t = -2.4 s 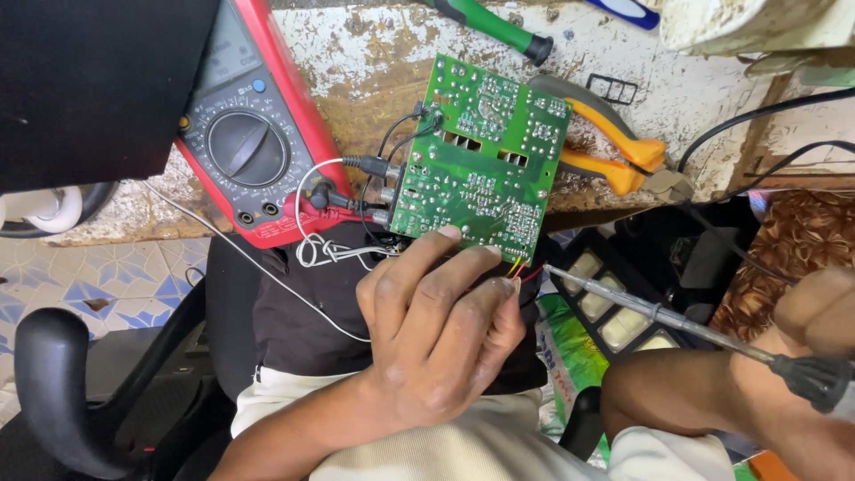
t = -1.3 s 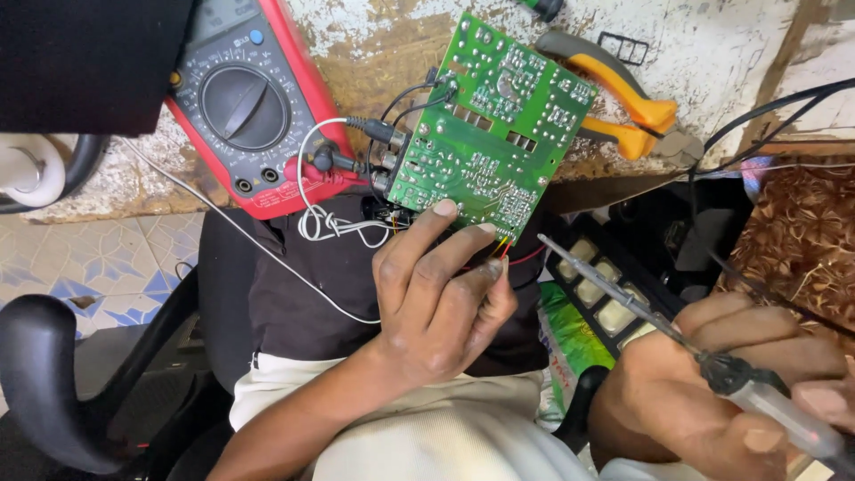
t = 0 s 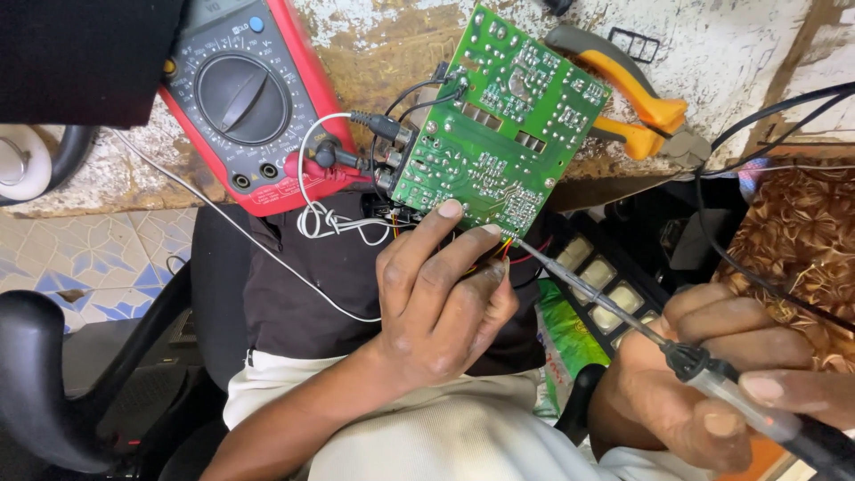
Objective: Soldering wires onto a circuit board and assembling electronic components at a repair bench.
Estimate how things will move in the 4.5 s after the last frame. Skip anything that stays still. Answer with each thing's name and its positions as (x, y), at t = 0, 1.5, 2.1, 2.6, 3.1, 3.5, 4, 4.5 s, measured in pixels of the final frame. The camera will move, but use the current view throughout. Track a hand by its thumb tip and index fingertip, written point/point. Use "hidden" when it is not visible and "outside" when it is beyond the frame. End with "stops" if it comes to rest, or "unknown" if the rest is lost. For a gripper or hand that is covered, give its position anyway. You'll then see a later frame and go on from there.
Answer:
soldering iron: (688, 362) (681, 362) (658, 379) (647, 386) (650, 382) (668, 384) (679, 387) (668, 382)
right hand: (712, 401)/(708, 364) (740, 428)/(706, 376) (657, 409)/(706, 400) (644, 402)/(686, 401) (679, 429)/(706, 403) (691, 433)/(718, 400) (715, 434)/(728, 398) (685, 419)/(706, 390)

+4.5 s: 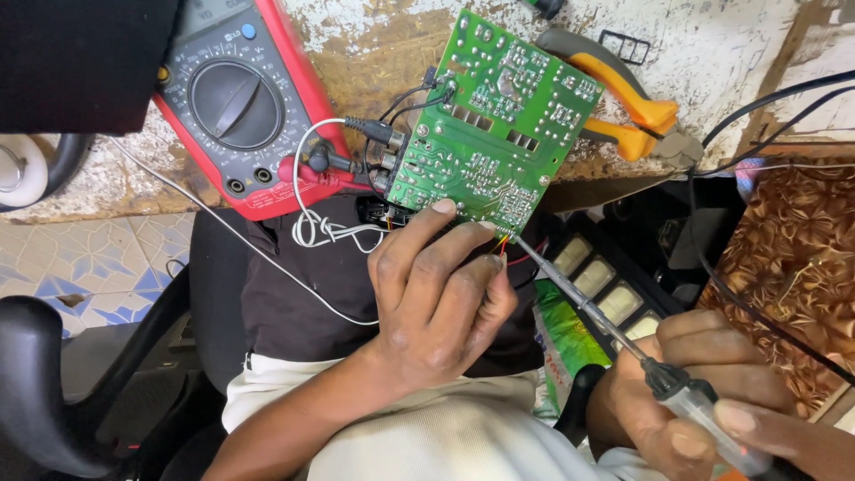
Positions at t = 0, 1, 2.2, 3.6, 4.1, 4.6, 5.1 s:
right hand: (682, 417)/(703, 389) (671, 408)/(701, 389) (676, 414)/(699, 402) (671, 412)/(718, 412) (690, 408)/(706, 400) (728, 431)/(727, 391) (700, 424)/(721, 399)

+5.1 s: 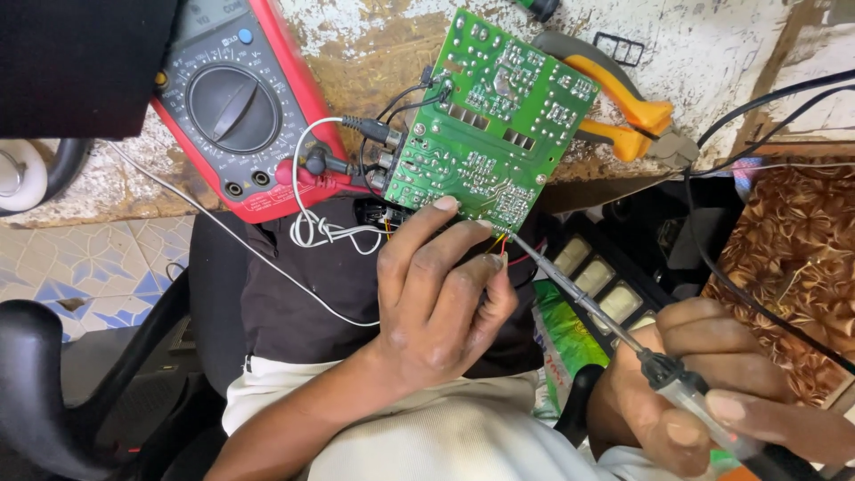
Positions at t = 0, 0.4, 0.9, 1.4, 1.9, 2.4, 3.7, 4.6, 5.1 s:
soldering iron: (660, 370) (675, 373) (685, 379) (670, 375) (656, 371) (645, 374) stops
right hand: (692, 421)/(714, 397) (705, 418)/(722, 382) (721, 421)/(731, 383) (705, 419)/(719, 394) (658, 390)/(702, 384) (656, 437)/(694, 383) (656, 404)/(693, 389) (659, 426)/(690, 399) (628, 414)/(686, 384)

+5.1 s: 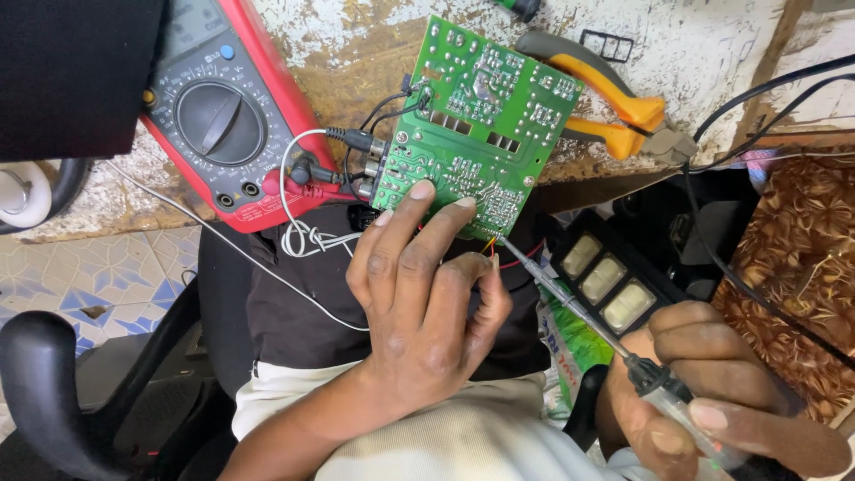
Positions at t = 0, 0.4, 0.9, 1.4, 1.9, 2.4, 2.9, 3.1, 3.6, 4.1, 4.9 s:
soldering iron: (645, 375) (654, 378) (656, 379) (679, 392) (669, 461) (621, 422) (600, 379) (595, 376) (602, 405) (607, 453) (611, 443)
thin red and yellow wires: (490, 249) (490, 248) (490, 250) (490, 246) (480, 253) (481, 238) (483, 236) (481, 236) (471, 254) (465, 235) (465, 235)
left hand: (480, 254)/(480, 273) (483, 254)/(481, 269) (486, 258)/(482, 270) (487, 261)/(487, 274) (470, 322)/(468, 323) (471, 320)/(480, 295) (486, 300)/(491, 287) (485, 302)/(488, 283) (393, 339)/(443, 310) (391, 329)/(389, 310) (434, 323)/(425, 312)
right hand: (633, 415)/(689, 384) (653, 395)/(693, 399) (679, 427)/(712, 400) (710, 438)/(731, 419) outside/(681, 470) (595, 466)/(624, 460) (577, 412)/(597, 408) (571, 408)/(594, 403) (577, 431)/(599, 432) outside (584, 480)/(608, 474)

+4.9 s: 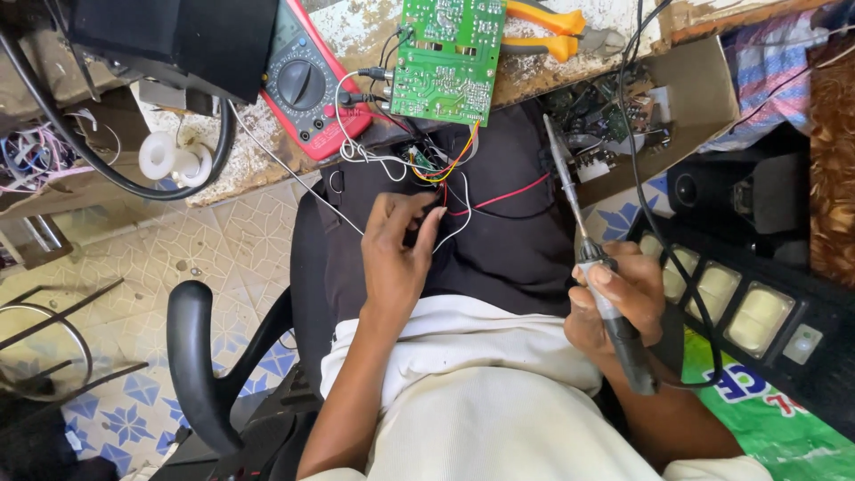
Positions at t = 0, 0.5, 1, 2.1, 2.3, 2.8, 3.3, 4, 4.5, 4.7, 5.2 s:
soldering iron: (590, 254) (591, 241) (587, 228) (578, 254) (579, 246) (587, 231) (587, 170) (589, 174) (581, 183) (578, 190) (578, 191)
thin red and yellow wires: (460, 158) (460, 158) (460, 158) (460, 158) (460, 158) (470, 152) stops
small circuit module with wires: (422, 163) (434, 184) (441, 196) (443, 204) (443, 202) (442, 185) stops
left hand: (441, 210)/(433, 203) (419, 231)/(422, 222) (431, 235)/(417, 237) (437, 239)/(440, 235) (432, 218)/(437, 215) (472, 156)/(460, 146) (466, 144)/(462, 141) (464, 140)/(462, 140) (463, 139)/(461, 136) stops
right hand: (579, 296)/(596, 282) (585, 278)/(600, 263) (583, 267)/(596, 249) (577, 295)/(587, 271) (581, 287)/(591, 264) (601, 269)/(614, 239) (622, 192)/(630, 176) (619, 191)/(631, 179) (607, 209)/(623, 192) (601, 222)/(609, 197) (599, 222)/(602, 197)

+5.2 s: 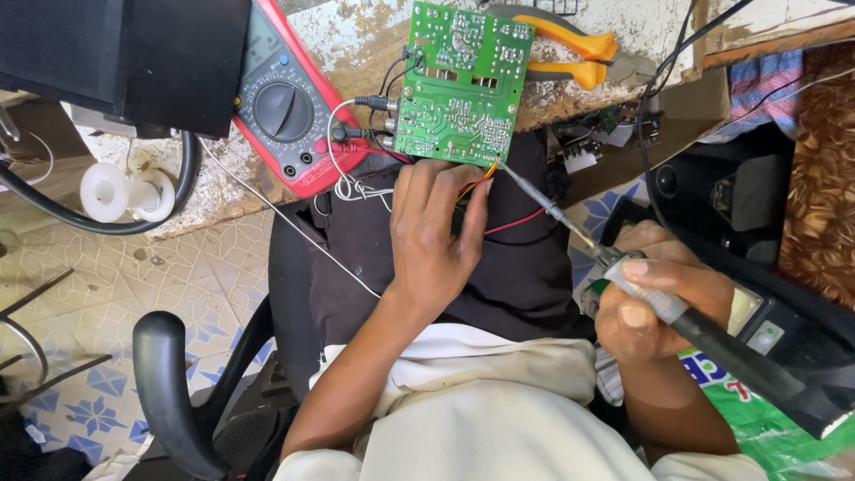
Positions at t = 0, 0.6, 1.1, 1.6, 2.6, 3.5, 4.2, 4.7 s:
soldering iron: (611, 259) (612, 256) (612, 253) (616, 249) (626, 241) (621, 240) (614, 243) (611, 247)
left hand: (483, 182)/(479, 178) (481, 182)/(479, 179) (480, 181)/(481, 179) (480, 183)/(480, 180) (479, 185)/(481, 190) (469, 193)/(474, 195) (469, 194)/(473, 196) (469, 199)/(473, 202)
right hand: (636, 303)/(636, 265) (643, 297)/(648, 264) (644, 295)/(643, 266) (649, 287)/(650, 260) (668, 273)/(679, 253) (661, 272)/(672, 250) (650, 278)/(648, 247) (640, 286)/(636, 251)

